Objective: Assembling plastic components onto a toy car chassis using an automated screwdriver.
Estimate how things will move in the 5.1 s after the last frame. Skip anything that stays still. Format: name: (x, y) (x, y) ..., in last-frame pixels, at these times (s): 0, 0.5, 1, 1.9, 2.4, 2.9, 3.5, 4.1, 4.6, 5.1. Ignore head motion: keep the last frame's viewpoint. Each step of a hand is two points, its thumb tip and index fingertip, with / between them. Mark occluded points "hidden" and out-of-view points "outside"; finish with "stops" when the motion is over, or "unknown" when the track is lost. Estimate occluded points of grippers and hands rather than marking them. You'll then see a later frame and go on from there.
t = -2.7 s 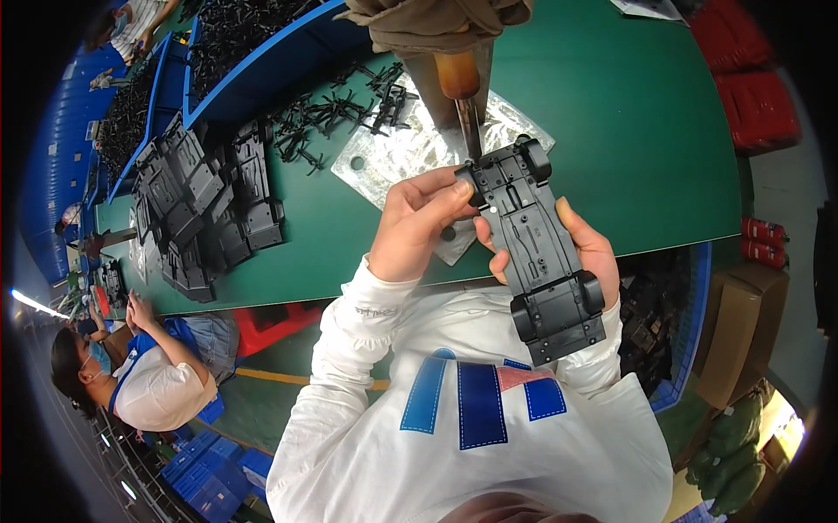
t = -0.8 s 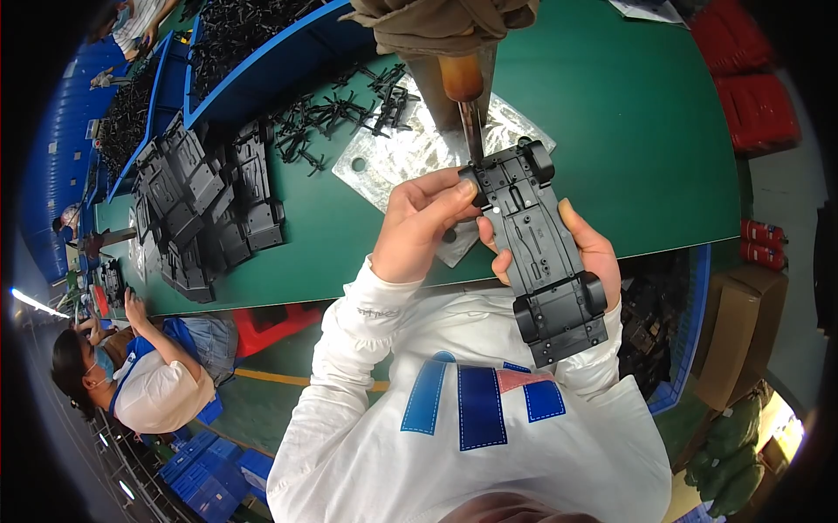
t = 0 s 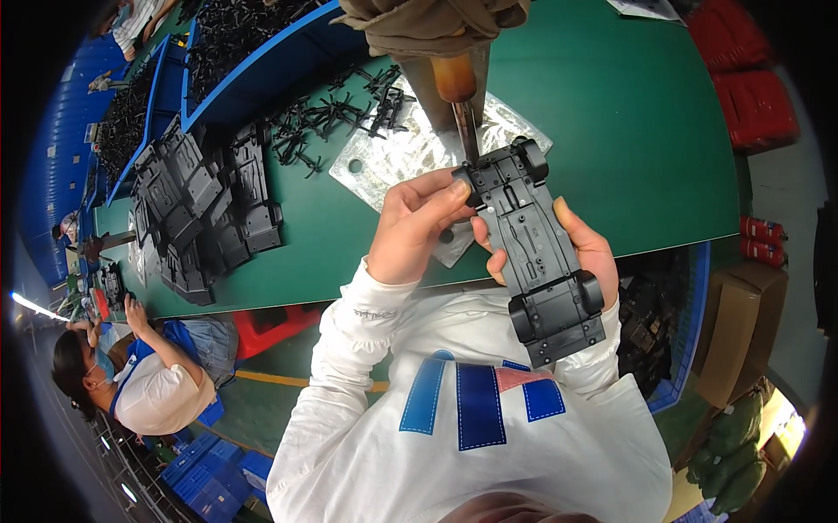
black toy car chassis: (530, 246) (533, 247) (533, 246) (535, 284) (532, 435) (519, 437) (477, 312) (414, 420) (416, 300) (405, 299)
left hand: (462, 182)/(473, 188) (465, 182)/(479, 187) (465, 187)/(483, 185) (475, 252)/(484, 220) (477, 455)/(480, 422) (458, 460)/(457, 424) (425, 347)/(414, 283) (383, 438)/(364, 395) (358, 303)/(357, 256) (346, 290)/(349, 249)
right hand: (561, 197)/(502, 195) (562, 197)/(502, 194) (562, 198)/(503, 196) (571, 238)/(504, 241) (601, 407)/(567, 416) (586, 403)/(553, 418) (536, 303)/(451, 276) (500, 412)/(438, 413) (443, 265)/(398, 260) (429, 256)/(389, 252)

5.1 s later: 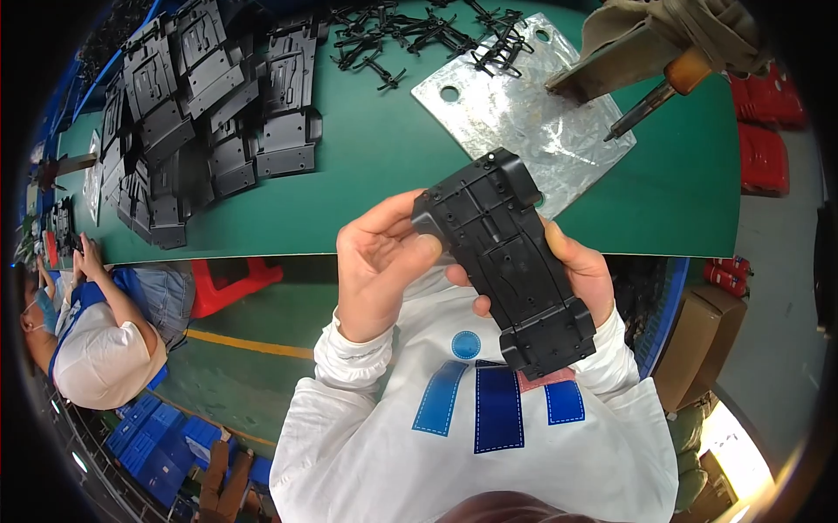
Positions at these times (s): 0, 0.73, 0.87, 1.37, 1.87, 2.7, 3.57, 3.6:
black toy car chassis: (508, 261) (516, 264) (517, 265) (528, 265) (537, 351) (546, 340) (533, 310) (529, 300)
left hand: (430, 240)/(438, 188) (449, 243)/(453, 191) (450, 243)/(454, 191) (462, 246)/(467, 190) (462, 362)/(486, 326) (474, 347)/(499, 305) (472, 332)/(489, 189) (484, 339)/(490, 184)
right hand: (554, 216)/(477, 202) (564, 211)/(489, 203) (563, 212)/(487, 207) (578, 224)/(495, 214) (588, 399)/(559, 371) (593, 382)/(568, 354) (571, 364)/(544, 287) (567, 353)/(553, 268)

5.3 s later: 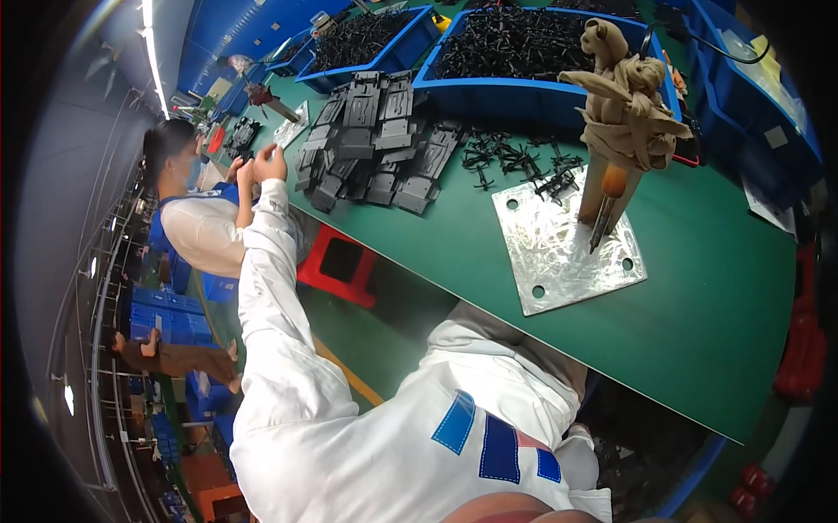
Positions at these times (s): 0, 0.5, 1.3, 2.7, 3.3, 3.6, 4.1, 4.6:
black toy car chassis: hidden hidden (616, 495) (525, 332) (510, 326) stops
small black plastic axle piece: hidden hidden (508, 142) (486, 254) (481, 232) (496, 274) (511, 294) (512, 299)
left hand: (293, 142)/(289, 141) (447, 102)/(448, 91) (519, 151)/(514, 140) (472, 246)/(489, 240) (482, 239)/(476, 225) (487, 270)/(493, 258) (491, 298)/(503, 286) (491, 297)/(506, 291)
right hand: (583, 460)/(593, 460) (594, 442)/(601, 439) (609, 507)/(648, 474) (522, 339)/(548, 300) (506, 337)/(544, 288) (513, 328)/(533, 288) (501, 335)/(537, 286) (500, 340)/(538, 291)

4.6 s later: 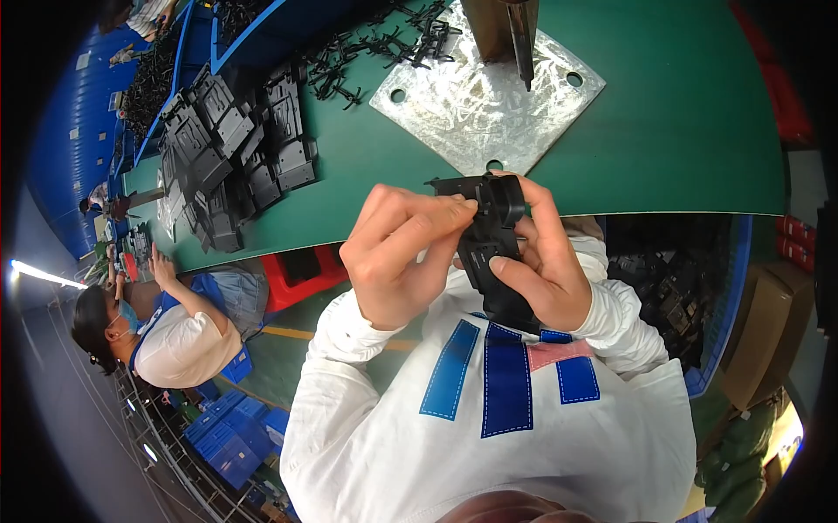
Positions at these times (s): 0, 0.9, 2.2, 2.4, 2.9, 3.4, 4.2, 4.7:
black toy car chassis: (492, 243) (496, 244) (502, 247) (502, 249) (500, 248) (501, 251) (499, 256) (497, 262)
small black plastic axle piece: (478, 209) (480, 210) (496, 231) (498, 234) (491, 242) (492, 247) (491, 261) (492, 273)
left hand: (452, 223)/(466, 208) (451, 221)/(470, 206) (459, 246)/(491, 217) (463, 249)/(497, 221) (485, 253)/(484, 223) (484, 258)/(482, 237) (477, 260)/(486, 255) (477, 274)/(479, 272)
right hand: (499, 261)/(497, 175) (501, 263)/(502, 172) (495, 256)/(512, 196) (496, 258)/(510, 196) (498, 260)/(505, 200) (498, 263)/(505, 202) (498, 272)/(507, 202) (495, 279)/(503, 213)

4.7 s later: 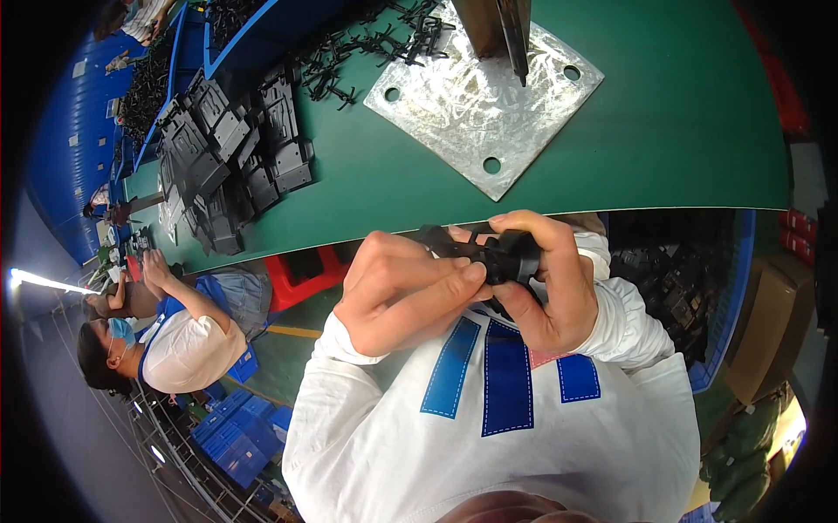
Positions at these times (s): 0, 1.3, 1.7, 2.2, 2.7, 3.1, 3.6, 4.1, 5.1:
black toy car chassis: (495, 264) (515, 269) (521, 270) (519, 262) (518, 267) (521, 272) (521, 282) (524, 280) (522, 261)
small black plastic axle piece: (490, 275) (500, 265) (504, 263) (498, 253) (499, 259) (509, 273) (508, 287) (510, 283) (509, 229)
left hand: (475, 276)/(476, 276) (486, 276)/(456, 239) (489, 273)/(472, 237) (483, 265)/(472, 227) (486, 267)/(469, 234) (488, 270)/(481, 247) (474, 268)/(473, 263) (489, 268)/(475, 259) (472, 244)/(475, 210)
right hand: (493, 280)/(499, 214) (513, 267)/(537, 210) (518, 264)/(540, 210) (516, 249)/(540, 202) (512, 260)/(541, 206) (519, 279)/(548, 217) (508, 300)/(542, 241) (510, 303)/(545, 243) (533, 218)/(536, 189)

